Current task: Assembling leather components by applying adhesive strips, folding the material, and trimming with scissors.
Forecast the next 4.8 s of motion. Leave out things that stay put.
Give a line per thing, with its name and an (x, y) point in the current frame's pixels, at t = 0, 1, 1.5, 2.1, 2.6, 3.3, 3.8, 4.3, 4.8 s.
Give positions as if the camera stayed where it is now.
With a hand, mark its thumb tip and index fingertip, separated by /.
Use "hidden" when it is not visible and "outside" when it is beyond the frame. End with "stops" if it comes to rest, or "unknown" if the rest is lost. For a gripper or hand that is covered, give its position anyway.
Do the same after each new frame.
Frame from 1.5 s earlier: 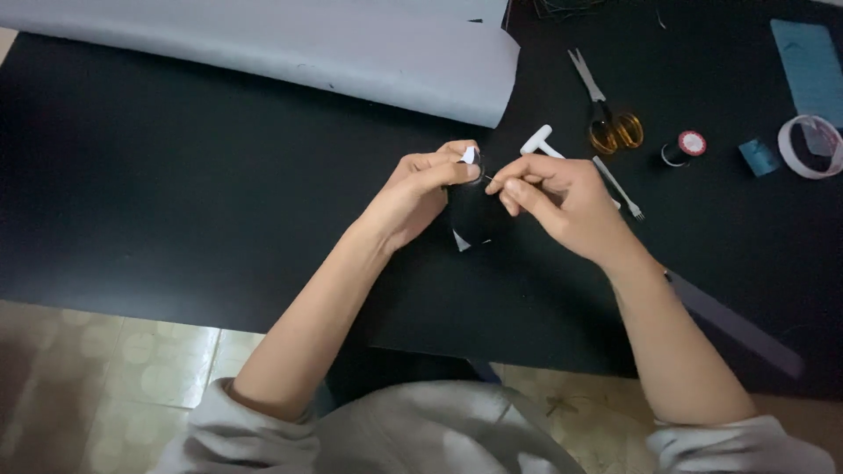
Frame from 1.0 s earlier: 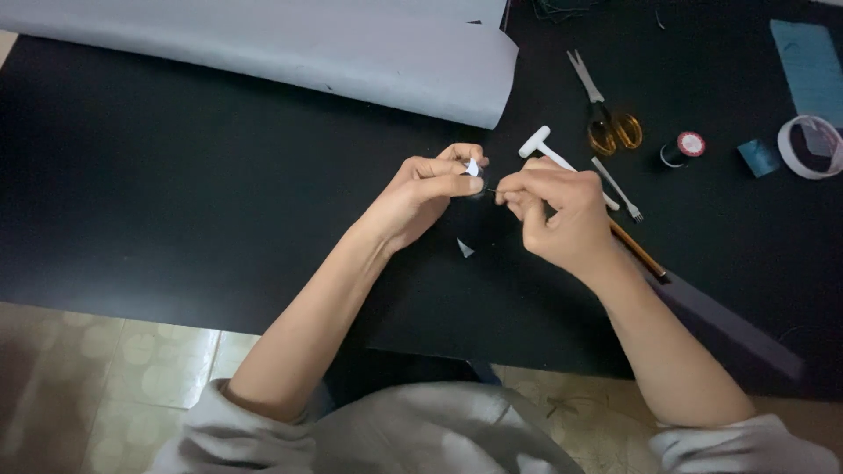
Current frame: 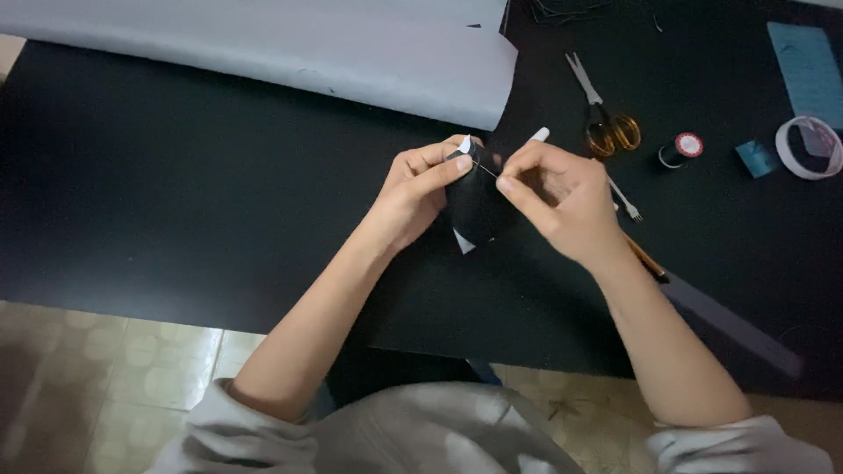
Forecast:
black leather pouch with white tab: (474, 200) (465, 199) (471, 191) (446, 167) (434, 161) (374, 119) (327, 114) (357, 110) (477, 177)
sewing needle with thread: (486, 170) (486, 168) (495, 158) (471, 146) (462, 147) hidden hidden hidden (554, 138)
left hand: (473, 162)/(474, 180) (489, 172)/(484, 176) (492, 175)/(485, 173) (472, 157)/(469, 159) (455, 152)/(444, 154) (383, 105)/(382, 115) (329, 91)/(332, 113) (377, 91)/(370, 108) (460, 148)/(459, 144)
right hand: (501, 182)/(498, 186) (496, 177)/(496, 187) (504, 155)/(506, 152) (473, 143)/(484, 151) (471, 153)/(472, 160) (596, 151)/(586, 154) outside/(837, 245) outside/(842, 187) (565, 143)/(569, 151)

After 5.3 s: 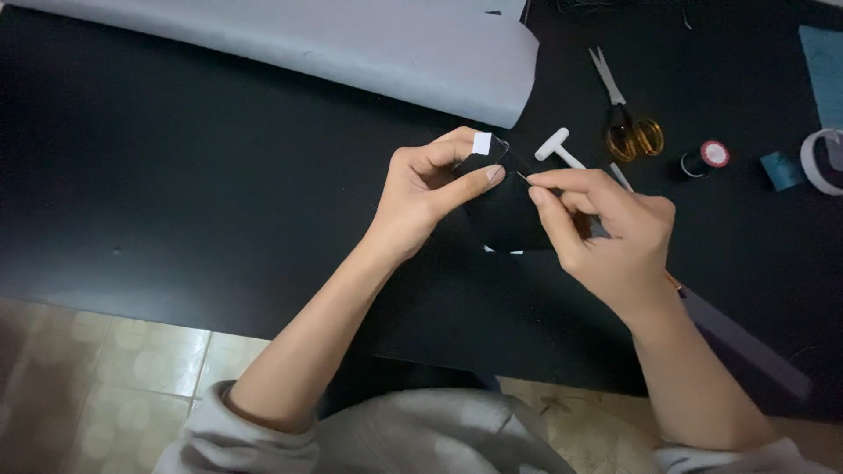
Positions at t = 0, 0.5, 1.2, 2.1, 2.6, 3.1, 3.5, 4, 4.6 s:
black leather pouch with white tab: (503, 204) (504, 206) (504, 207) (491, 214) (491, 218) (490, 199) (485, 208) (486, 202) (497, 212)
sewing needle with thread: (523, 176) (521, 179) (521, 178) (514, 187) (515, 189) (507, 167) (507, 175) (511, 170) (514, 177)
left hand: (497, 173)/(505, 169) (499, 177)/(509, 172) (503, 182)/(512, 172) (503, 184)/(506, 189) (503, 194)/(505, 199) (495, 168)/(496, 170) (492, 177)/(493, 185) (494, 172)/(493, 181) (508, 182)/(508, 186)
right hand: (537, 186)/(536, 176) (532, 188)/(534, 178) (534, 188)/(531, 182) (524, 176)/(517, 196) (525, 177)/(518, 197) (523, 175)/(515, 179) (524, 180)/(513, 193) (521, 175)/(519, 186) (522, 178)/(522, 189)

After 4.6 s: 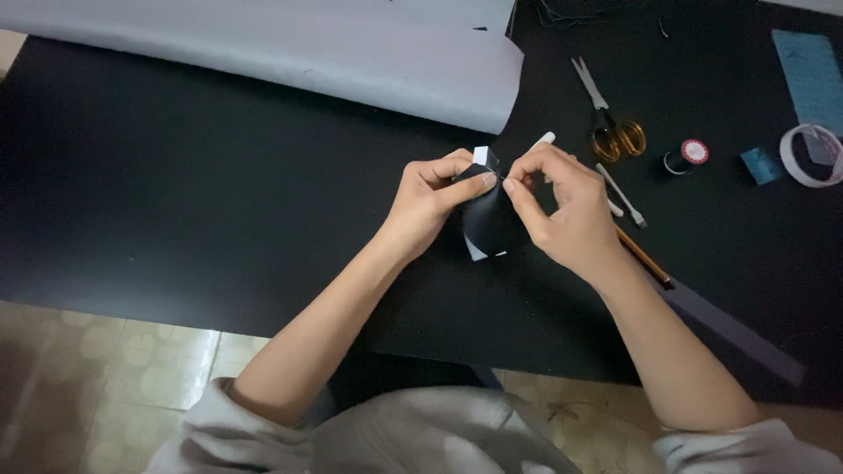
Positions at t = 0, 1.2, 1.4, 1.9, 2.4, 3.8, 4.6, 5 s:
black leather pouch with white tab: (487, 211) (489, 189) (476, 181) (414, 142) (452, 173) (461, 235) (464, 240) (411, 152)
sewing needle with thread: (502, 178) (486, 158) (443, 131) (386, 105) (437, 123) (496, 188) hidden hidden
left hand: (497, 182)/(497, 186) (486, 167)/(481, 164) (452, 138)/(456, 140) (385, 107)/(385, 123) (441, 132)/(430, 147) (490, 208)/(480, 215) (490, 214)/(479, 218) (432, 138)/(416, 148)
right hand: (510, 178)/(509, 188) (549, 123)/(533, 123) (595, 135)/(487, 135) (509, 190)/(492, 220) (645, 104)/(638, 85) (498, 182)/(499, 197) (591, 119)/(584, 136) (767, 74)/(754, 90)

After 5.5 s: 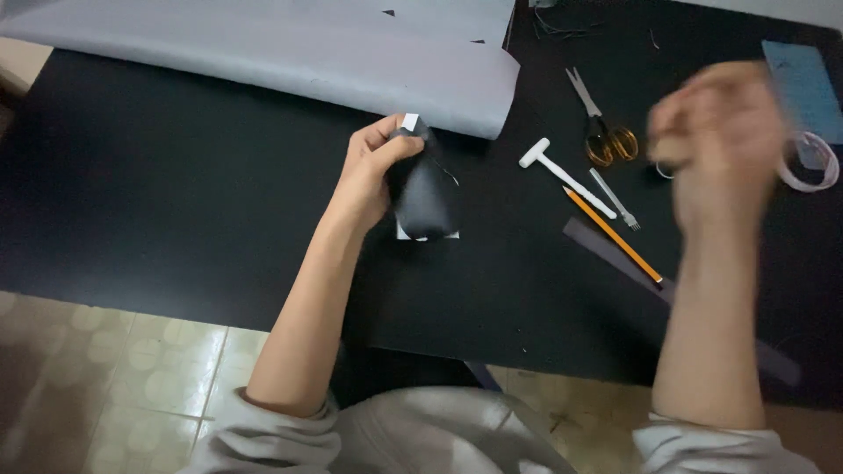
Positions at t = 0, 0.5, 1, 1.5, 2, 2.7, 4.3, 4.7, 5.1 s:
black leather pouch with white tab: (421, 188) (438, 195) (441, 204) (445, 205) (448, 187) (439, 183) (390, 141) (449, 176) (479, 201)
sewing needle with thread: hidden (468, 189) (475, 207) (478, 194) hidden hidden hidden hidden (507, 180)
left hand: (420, 142)/(410, 150) (452, 162)/(443, 165) (458, 165)/(448, 171) (444, 160)/(427, 165) (427, 137)/(414, 151) (448, 160)/(430, 168) (383, 106)/(378, 123) (435, 138)/(441, 137) (467, 171)/(474, 159)
right hand: (694, 92)/(690, 84) (472, 199)/(469, 192) (477, 199)/(474, 208) (484, 202)/(486, 216) (507, 205)/(494, 203) (487, 193)/(479, 190) unknown

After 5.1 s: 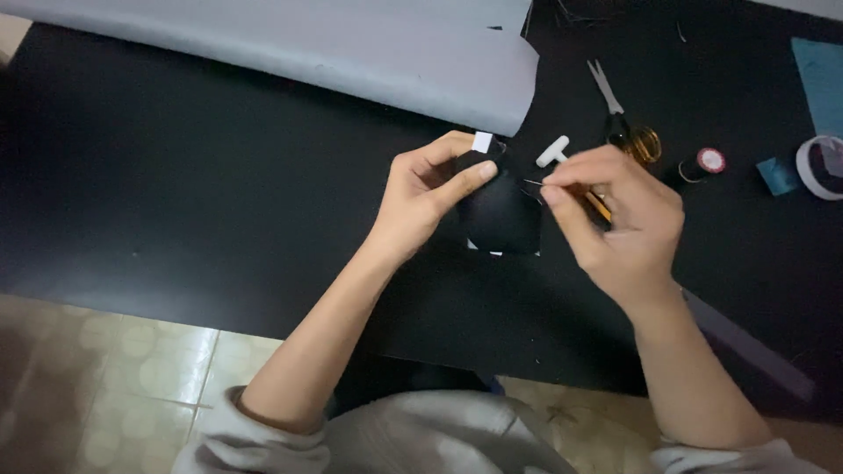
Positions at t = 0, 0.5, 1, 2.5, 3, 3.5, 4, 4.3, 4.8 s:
sewing needle with thread: (533, 182) (513, 181) (512, 180) (505, 176) (507, 179) (519, 185) stops
left hand: (489, 170)/(497, 157) (502, 180)/(507, 179) (503, 180)/(507, 179) (497, 180)/(501, 165) (498, 180)/(501, 168) (502, 185)/(509, 183) (511, 195)/(515, 186) (508, 187)/(512, 178) (514, 193)/(517, 181)
right hand: (546, 187)/(547, 182) (528, 191)/(523, 188) (529, 189)/(520, 184) (512, 182)/(506, 182) (515, 188)/(509, 188) (525, 180)/(517, 186) (531, 174)/(517, 199) (526, 177)/(518, 196) (525, 180)/(522, 202)

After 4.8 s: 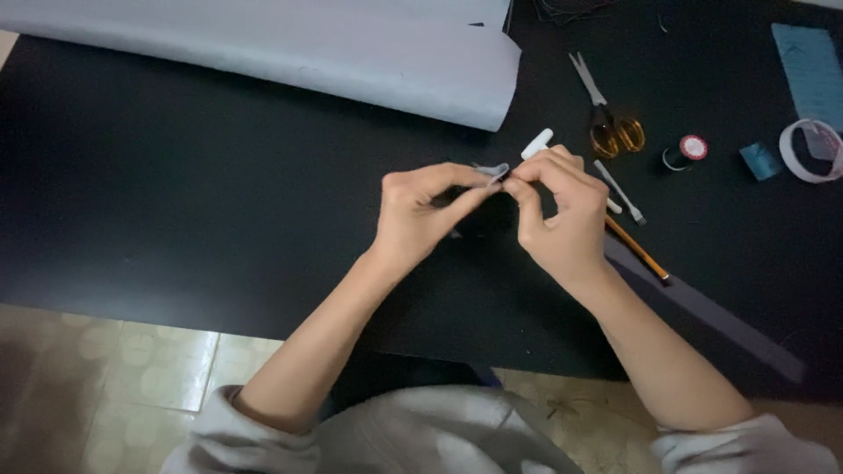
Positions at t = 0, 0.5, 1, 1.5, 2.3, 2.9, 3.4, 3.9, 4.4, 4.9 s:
black leather pouch with white tab: (482, 207) (473, 240) (465, 234) (422, 161) (455, 237) (458, 254) (439, 268) (445, 259) (463, 242) (457, 250)
sewing needle with thread: (507, 176) hidden hidden hidden (499, 168) (610, 90) (572, 118) (536, 144) (501, 169) (502, 188)
left hand: (497, 185)/(500, 173) (493, 205)/(503, 197) (483, 191)/(490, 181) (414, 119)/(414, 112) (484, 199)/(492, 195) (479, 220)/(489, 219) (466, 235)/(475, 233) (465, 223)/(470, 223) (485, 203)/(490, 202) (488, 209)/(491, 212)
right hand: (508, 172)/(506, 193) (506, 182)/(500, 195) (513, 154)/(495, 162) (573, 156)/(539, 177) (492, 180)/(492, 194) (606, 109)/(601, 117) (830, 105)/(828, 104) outside/(830, 100) (508, 176)/(511, 169) (503, 189)/(504, 192)

